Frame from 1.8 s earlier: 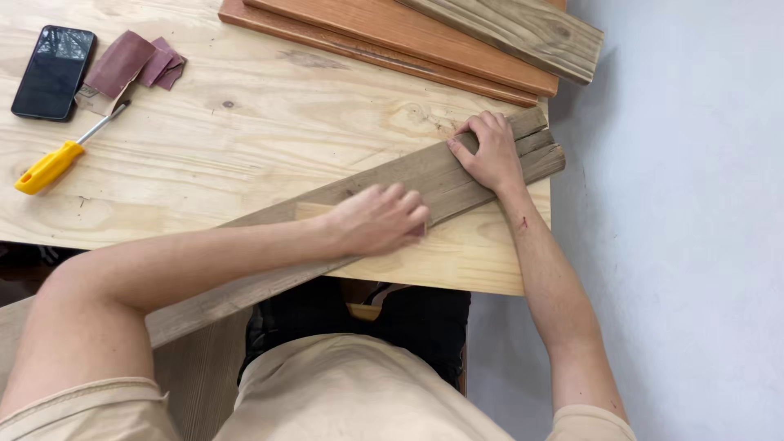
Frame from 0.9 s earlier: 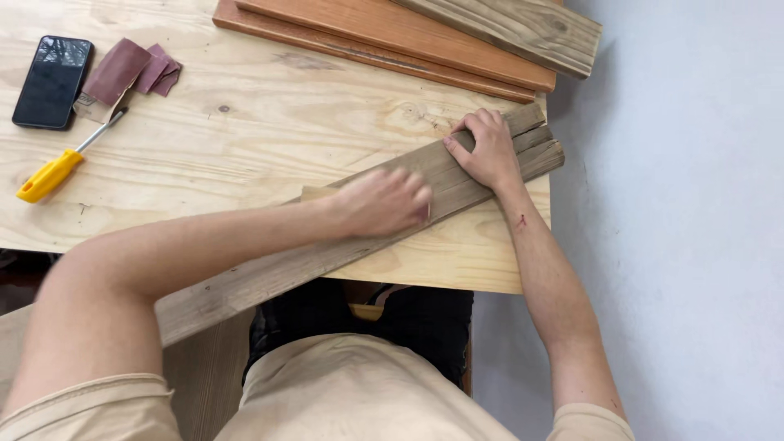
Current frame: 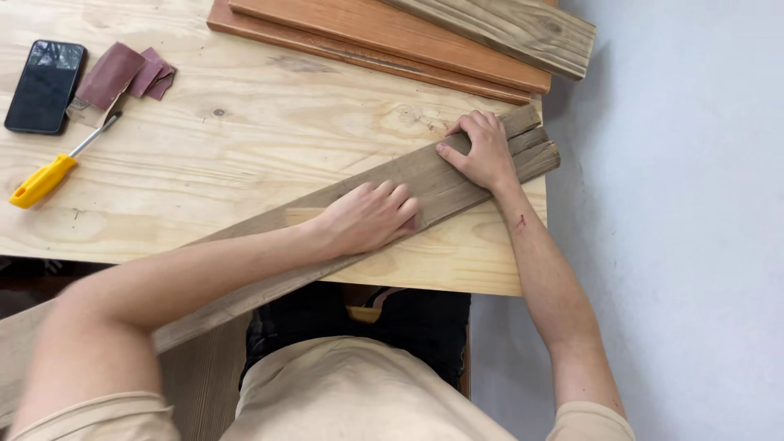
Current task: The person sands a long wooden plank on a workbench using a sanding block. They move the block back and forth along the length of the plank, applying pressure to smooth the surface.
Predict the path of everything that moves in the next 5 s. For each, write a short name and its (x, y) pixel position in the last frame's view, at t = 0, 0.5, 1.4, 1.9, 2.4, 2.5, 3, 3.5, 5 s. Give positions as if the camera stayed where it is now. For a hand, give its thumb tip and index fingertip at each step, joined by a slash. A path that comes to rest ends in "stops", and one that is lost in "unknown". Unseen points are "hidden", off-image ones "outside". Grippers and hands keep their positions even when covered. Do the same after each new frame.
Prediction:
wooden sanding block with maroon sandpaper: (353, 220) (401, 220) (407, 233) (417, 204) (398, 228) (381, 241) (368, 223) (356, 185) (445, 185)
left hand: (409, 235)/(401, 209) (442, 200)/(426, 187) (447, 221)/(432, 208) (454, 183)/(438, 176) (440, 213)/(424, 201) (420, 236)/(407, 220) (411, 217)/(396, 199) (409, 176)/(393, 153) (395, 182)/(395, 141)
right hand: (439, 149)/(449, 137) (438, 149)/(449, 136) (462, 128)/(463, 133) (462, 128)/(464, 132) (464, 129)/(462, 134) (464, 128)/(461, 133) (464, 128)/(462, 133) (463, 127)/(461, 133) (449, 142)/(424, 165)

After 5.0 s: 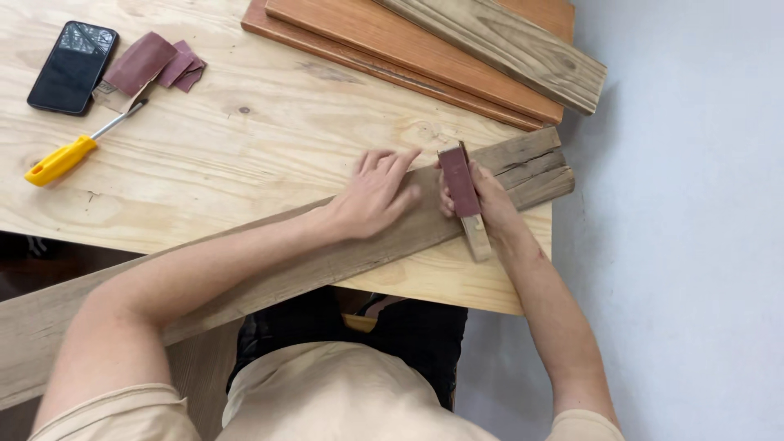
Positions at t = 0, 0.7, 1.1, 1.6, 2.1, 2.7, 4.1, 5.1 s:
wooden sanding block with maroon sandpaper: (464, 200) (457, 204) (455, 199) (456, 200) (436, 188) (444, 181) (438, 199) (431, 201)
left hand: (418, 192)/(420, 153) (410, 257)/(392, 179) (385, 186)/(384, 183) (373, 183)/(375, 181) (371, 184)/(368, 183) (367, 183)/(367, 183) (364, 180)/(361, 182) (388, 247)/(353, 190)
right hand: (473, 159)/(446, 179) (413, 196)/(417, 166) (412, 196)/(411, 165) (411, 198)/(409, 172) (394, 188)/(393, 162) (398, 173)/(398, 149) (393, 190)/(395, 161) (385, 195)/(384, 165)

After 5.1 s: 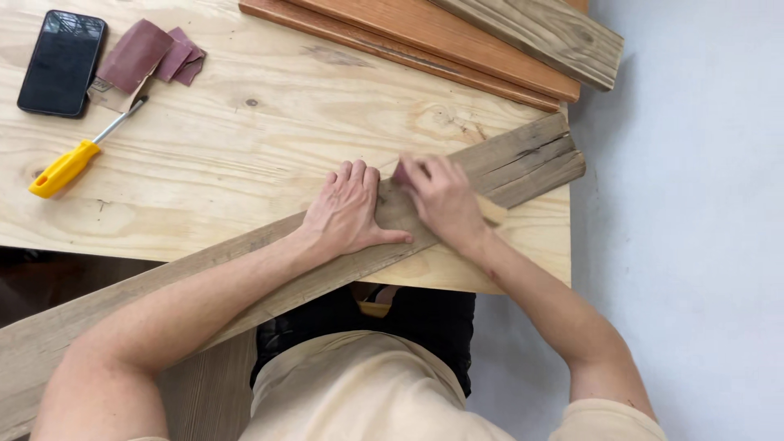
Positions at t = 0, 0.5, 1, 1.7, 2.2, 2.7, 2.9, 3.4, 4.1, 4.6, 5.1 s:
wooden sanding block with maroon sandpaper: (450, 194) (469, 181) (445, 196) (472, 178) (460, 206) (458, 163) (438, 177) (448, 151) (421, 163) (423, 163) (455, 180)
left hand: (412, 244)/(371, 187) (411, 246)/(371, 189) (411, 246)/(371, 187) (412, 236)/(375, 187) (388, 184)/(383, 183) (377, 207)/(365, 192) (382, 231)/(357, 194) (385, 229)/(359, 193) (386, 229)/(359, 192) (384, 228)/(357, 194) (374, 209)/(365, 193)
right hand: (402, 189)/(400, 158) (420, 178)/(421, 150) (397, 187)/(396, 158) (426, 188)/(418, 169) (422, 232)/(410, 220) (413, 182)/(404, 158) (394, 200)/(385, 178) (401, 176)/(393, 158) (393, 202)/(374, 189) (391, 201)/(372, 186) (408, 202)/(398, 177)

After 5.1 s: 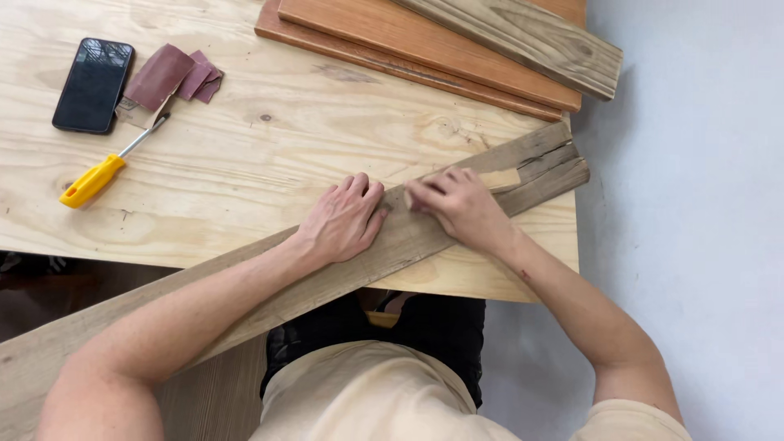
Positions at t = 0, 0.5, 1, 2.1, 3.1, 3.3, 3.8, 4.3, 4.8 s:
wooden sanding block with maroon sandpaper: (463, 187) (456, 188) (440, 213) (454, 213) (442, 209) (477, 190) (472, 215) (490, 203) (492, 194)
left hand: (384, 216)/(375, 201) (376, 198)/(374, 195) (376, 199)/(366, 197) (384, 209)/(366, 199) (372, 192)/(365, 197) (377, 197)/(365, 199) (383, 195)/(380, 189) (392, 200)/(402, 188) (390, 199)/(405, 185)
right hand: (417, 209)/(407, 185) (411, 170)/(414, 145) (398, 198)/(403, 166) (409, 204)/(413, 176) (396, 201)/(398, 171) (435, 172)/(441, 146) (425, 229)/(415, 209) (448, 224)/(435, 209) (445, 212)/(438, 190)

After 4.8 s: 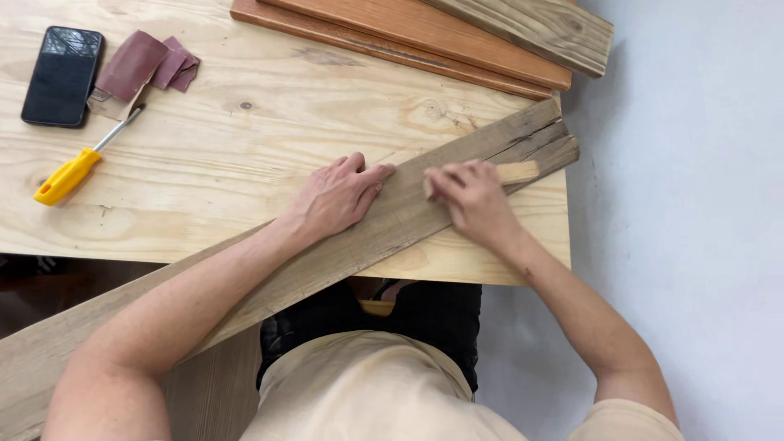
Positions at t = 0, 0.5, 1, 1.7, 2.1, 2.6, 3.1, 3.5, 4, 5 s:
wooden sanding block with maroon sandpaper: (481, 178) (462, 200) (487, 170) (488, 175) (485, 181) (463, 208) (485, 181) (492, 178) (472, 197) (488, 171)
right hand: (435, 197)/(427, 175) (423, 230)/(412, 213) (440, 190)/(433, 169) (444, 198)/(435, 176) (440, 206)/(433, 184) (420, 239)/(409, 221) (439, 202)/(428, 185) (447, 196)/(440, 172) (425, 224)/(415, 204) (443, 181)/(437, 157)

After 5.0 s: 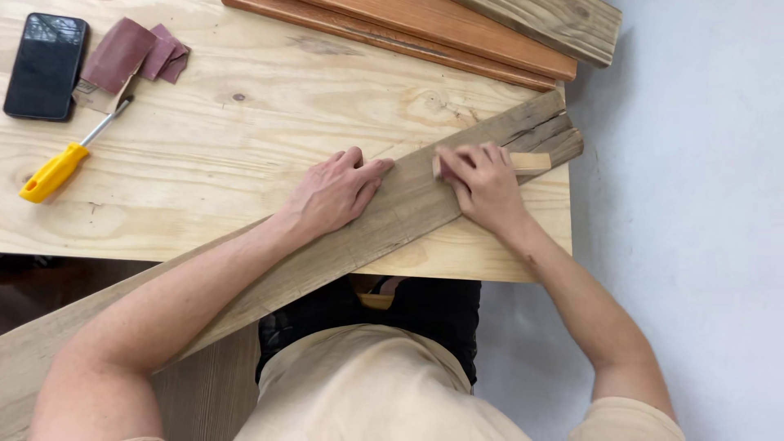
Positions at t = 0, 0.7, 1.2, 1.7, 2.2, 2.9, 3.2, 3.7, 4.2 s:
wooden sanding block with maroon sandpaper: (491, 165) (467, 178) (481, 140) (476, 170) (454, 190) (483, 153) (487, 174) (484, 169) (463, 204)
left hand: (377, 182)/(392, 163) (367, 175)/(381, 162) (363, 177)/(373, 164) (362, 176)/(369, 163) (376, 187)/(374, 166) stops
right hand: (445, 175)/(438, 151) (421, 199)/(407, 181) (432, 147)/(424, 118) (428, 172)/(420, 156) (411, 226)/(395, 207) (436, 171)/(428, 147) (443, 202)/(433, 188) (437, 185)/(427, 163) (418, 226)/(404, 204)

